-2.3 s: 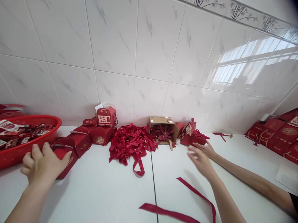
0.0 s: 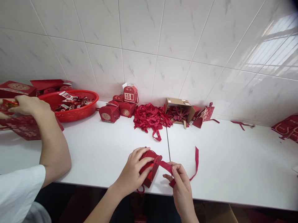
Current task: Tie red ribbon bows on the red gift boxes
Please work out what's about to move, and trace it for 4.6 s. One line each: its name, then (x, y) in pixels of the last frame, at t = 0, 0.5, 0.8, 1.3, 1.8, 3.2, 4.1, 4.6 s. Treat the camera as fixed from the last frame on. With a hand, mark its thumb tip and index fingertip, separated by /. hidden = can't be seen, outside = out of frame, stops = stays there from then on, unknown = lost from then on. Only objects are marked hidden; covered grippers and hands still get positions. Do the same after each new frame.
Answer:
red satin ribbon: (190, 177) (187, 181) (186, 174) (179, 175) (183, 170) (158, 160) (161, 161) (157, 160)
left hand: (148, 165)/(155, 160) (150, 161)/(155, 162) (149, 153)/(155, 155) (148, 157)/(146, 147) (141, 156)/(142, 150) (138, 152)/(138, 153) (138, 158)/(137, 168) (137, 154)/(141, 151)
right hand: (175, 167)/(170, 171) (168, 166)/(164, 169) (162, 161)/(161, 152) (186, 174)/(177, 179) (153, 153)/(153, 162) (167, 159)/(167, 162) (180, 165)/(179, 174) (178, 167)/(176, 162)

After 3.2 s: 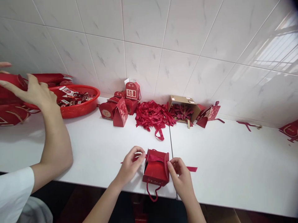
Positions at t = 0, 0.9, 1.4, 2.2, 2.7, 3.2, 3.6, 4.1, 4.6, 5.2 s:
red gift box with gold emblem and cord handles: (156, 168) (165, 177) stops
red satin ribbon: (161, 160) (164, 161) (160, 160) (158, 159) (162, 161) (167, 164) (177, 130) (168, 144) (163, 153) (160, 161)
left hand: (140, 152)/(141, 154) (141, 158)/(139, 169) (139, 154)/(143, 152) (129, 147)/(131, 145) (149, 135)/(150, 133) (164, 123)/(167, 125) (179, 133)/(176, 145) (164, 136)/(167, 149) (129, 148)/(132, 147) (151, 159)/(150, 155)
right hand: (172, 162)/(171, 164) (185, 168)/(183, 177) (182, 170)/(180, 164) (195, 164)/(195, 166) (198, 148)/(198, 145) (197, 135)/(193, 132) (183, 135)/(178, 133) (182, 145)/(170, 145) (212, 162)/(207, 161) (176, 163)/(173, 158)

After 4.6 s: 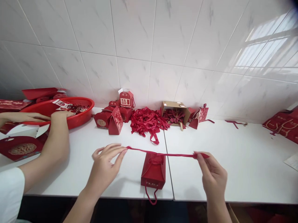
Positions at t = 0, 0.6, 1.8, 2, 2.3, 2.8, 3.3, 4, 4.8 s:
red gift box with gold emblem and cord handles: (154, 170) (154, 170) (154, 170) (154, 170) (154, 170) (154, 170) (154, 170) (200, 140) (214, 130)
red satin ribbon: (156, 154) (155, 164) (159, 169) (157, 168) (157, 170) (156, 170) (156, 169) (188, 146) (217, 124)
red gift pouch with gold Chinese characters: (116, 121) (116, 121) (116, 121) (116, 121) (116, 121) (116, 121) (116, 121) (116, 121) (138, 147)
left hand: (125, 153)/(127, 152) (146, 162)/(145, 159) (151, 169)/(156, 175) (151, 170)/(160, 171) (154, 170)/(163, 175) (144, 167)/(145, 170) (142, 163)/(142, 165) (118, 140)/(110, 134) (134, 144)/(132, 147)
right hand: (198, 158)/(195, 157) (169, 164)/(167, 160) (160, 168)/(158, 174) (158, 171)/(157, 175) (163, 176)/(164, 176) (171, 173)/(171, 176) (173, 176)/(174, 179) unknown

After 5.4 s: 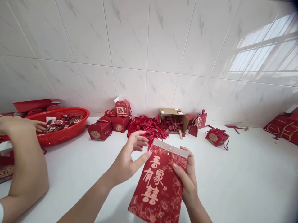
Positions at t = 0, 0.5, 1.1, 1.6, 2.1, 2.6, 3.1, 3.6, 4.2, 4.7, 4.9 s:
red gift pouch with gold Chinese characters: (159, 183) (154, 161) (139, 135) (140, 134) (154, 139) (155, 137) (151, 137) (150, 135) (148, 132) (154, 130) (154, 130)
dark red leather strap handle: hidden hidden hidden (176, 126) (168, 117) (158, 119) (152, 141) (158, 139) (171, 123) (163, 130) (163, 131)
left hand: (148, 152)/(147, 137) (158, 139)/(154, 139) (139, 125)/(136, 130) (139, 125)/(136, 130) (157, 134)/(156, 139) (159, 135)/(159, 140) (153, 144)/(151, 146) (158, 149)/(156, 149) (148, 123)/(147, 128) (155, 128)/(156, 130) (156, 130)/(158, 130)
right hand: (175, 163)/(180, 152) (169, 150)/(171, 154) (176, 125)/(177, 126) (178, 126)/(179, 126) (170, 123)/(172, 124) (164, 130)/(164, 125) (170, 136)/(164, 133) (170, 134)/(162, 132) (177, 128)/(176, 128) (164, 132)/(160, 132) (166, 133)/(161, 132)

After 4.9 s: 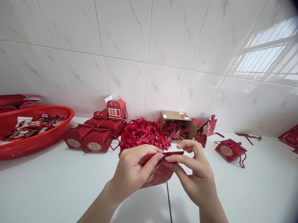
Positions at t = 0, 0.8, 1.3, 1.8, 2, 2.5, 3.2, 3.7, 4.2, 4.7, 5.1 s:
red gift pouch with gold Chinese characters: (157, 169) (167, 167) (172, 157) (161, 168) (166, 166) (169, 166) (170, 162) (165, 153) (166, 154) (172, 169) (187, 165)
dark red leather strap handle: (169, 157) (143, 196) (145, 157) (145, 172) (150, 175) (154, 170) (171, 194) (172, 193) hidden (167, 175) (184, 136)
left hand: (159, 155)/(162, 157) (163, 162)/(167, 163) (153, 157)/(151, 160) (145, 152)/(143, 150) (150, 163)/(164, 161) (160, 164)/(169, 161) (163, 177)/(175, 179) (155, 167)/(174, 174) (156, 170)/(172, 177) (152, 161)/(162, 161) (156, 157)/(155, 139)
right hand: (174, 160)/(167, 161) (171, 160)/(177, 151) (179, 143)/(185, 145) (167, 177)/(170, 180) (171, 176)/(173, 180) (172, 173)/(176, 177) (177, 178)/(182, 178) (176, 172)/(168, 164) (177, 171)/(172, 173) (172, 163)/(169, 158) (193, 152)/(190, 151)

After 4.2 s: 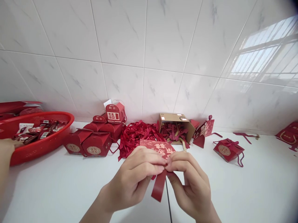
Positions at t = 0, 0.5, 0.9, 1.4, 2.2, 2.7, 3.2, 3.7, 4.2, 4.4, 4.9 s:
red gift pouch with gold Chinese characters: (158, 152) (163, 166) (181, 164) (220, 150) (222, 151) stops
dark red leather strap handle: (159, 186) (154, 169) (176, 137) (231, 136) stops
red satin ribbon: hidden hidden (153, 171) (151, 170) (148, 182) (156, 164) (150, 167) (149, 150) (158, 152) (162, 149) (178, 144)
left hand: (152, 170)/(166, 175) (149, 161)/(158, 161) (153, 158)/(153, 141) (151, 170)/(148, 167) (143, 188)/(144, 183) (137, 190)/(141, 189) (147, 147)/(147, 150) (154, 150)/(151, 144) (158, 157)/(154, 153) (156, 157)/(153, 152) (122, 138)/(115, 133)
right hand: (173, 170)/(167, 172) (168, 163)/(165, 158) (190, 152)/(187, 151) (217, 143)/(223, 142) (146, 158)/(147, 159) (168, 139)/(169, 138) (169, 141)/(166, 148) (163, 140)/(157, 139) (165, 139)/(168, 139) (172, 138)/(174, 137) (202, 138)/(205, 133)

